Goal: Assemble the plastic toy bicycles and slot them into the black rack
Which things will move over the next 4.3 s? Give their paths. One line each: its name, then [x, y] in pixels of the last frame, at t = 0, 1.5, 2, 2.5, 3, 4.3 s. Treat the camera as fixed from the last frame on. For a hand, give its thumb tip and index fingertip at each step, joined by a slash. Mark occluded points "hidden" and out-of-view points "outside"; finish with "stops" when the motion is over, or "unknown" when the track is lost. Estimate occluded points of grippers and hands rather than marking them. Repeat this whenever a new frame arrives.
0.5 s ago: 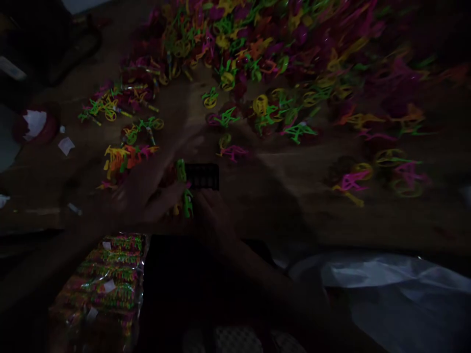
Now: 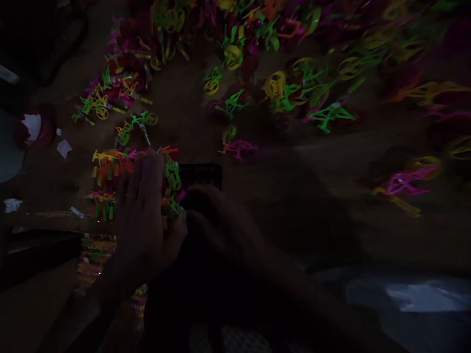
green toy bicycle: [173, 188] [170, 206] [171, 190] [315, 182] [302, 170] [295, 185]
left hand: [180, 210]/[168, 154] [157, 207]/[172, 191] [153, 202]/[170, 182] [221, 206]/[234, 183] [258, 168]/[270, 166] [289, 186]/[277, 182]
right hand: [189, 209]/[182, 199] [207, 197]/[196, 190] [180, 212]/[177, 213] [276, 201]/[272, 197] [293, 185]/[266, 178] [284, 194]/[264, 185]

